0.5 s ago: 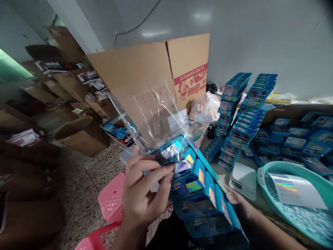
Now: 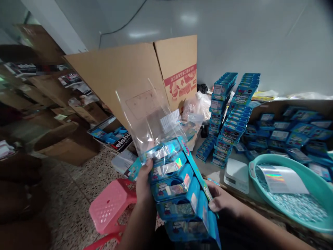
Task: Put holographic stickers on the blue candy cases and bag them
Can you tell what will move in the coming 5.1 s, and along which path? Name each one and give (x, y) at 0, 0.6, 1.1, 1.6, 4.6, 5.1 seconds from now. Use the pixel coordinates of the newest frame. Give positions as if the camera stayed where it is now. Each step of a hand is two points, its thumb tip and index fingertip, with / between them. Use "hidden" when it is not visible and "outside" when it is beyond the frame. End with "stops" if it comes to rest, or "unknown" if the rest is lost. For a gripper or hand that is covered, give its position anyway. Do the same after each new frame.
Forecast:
pack of blue candy cases: (180, 194) (190, 191) (194, 186) (203, 187) (194, 182) (207, 183)
clear plastic bag: (151, 125) (170, 125) (173, 127) (178, 125) (187, 131) (196, 124)
left hand: (152, 151)/(148, 141) (171, 153)/(171, 145) (179, 153)/(178, 147) (184, 155)/(178, 144) unknown
right hand: (212, 210)/(190, 190) (192, 150)/(189, 132) (197, 144)/(196, 130) (197, 135)/(197, 126) (211, 149)/(209, 150) (216, 147)/(221, 140)

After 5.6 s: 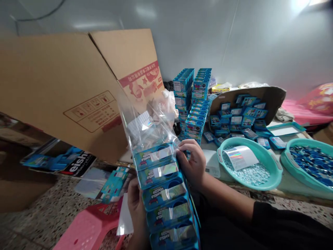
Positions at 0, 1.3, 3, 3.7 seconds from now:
pack of blue candy cases: (165, 197) (143, 216) (153, 153) (153, 154)
clear plastic bag: (148, 125) (125, 142) (151, 132) (151, 135)
left hand: (148, 182)/(147, 187) (134, 197)/(130, 185) (145, 147)/(146, 151) (147, 154)/(148, 154)
right hand: (178, 151)/(178, 151) (159, 158)/(154, 151) (158, 141)/(158, 144) (158, 142)/(157, 143)

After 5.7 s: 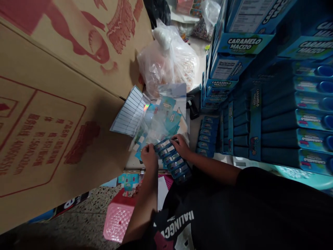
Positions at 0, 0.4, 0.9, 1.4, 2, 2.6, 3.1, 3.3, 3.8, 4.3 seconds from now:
clear plastic bag: (158, 128) (157, 126) (156, 127) (153, 132) (149, 131) (150, 133) (145, 133) (144, 132) (145, 149) (140, 148)
left hand: (149, 143)/(152, 145) (150, 136)/(150, 138) (158, 142)/(156, 144) (146, 144)/(141, 138) (135, 144)/(130, 142) (162, 151)/(148, 142) (129, 144)/(125, 142) (152, 143)/(146, 140) (128, 163)/(129, 153) (156, 176)/(158, 174)
right hand: (171, 141)/(171, 140) (171, 142)/(171, 140) (171, 140)/(169, 138) (169, 142)/(169, 145) (158, 139)/(160, 123) (160, 138)/(152, 124) (153, 127)/(151, 126) (151, 129)/(151, 132) (145, 164)/(146, 154) (146, 138)/(135, 120)

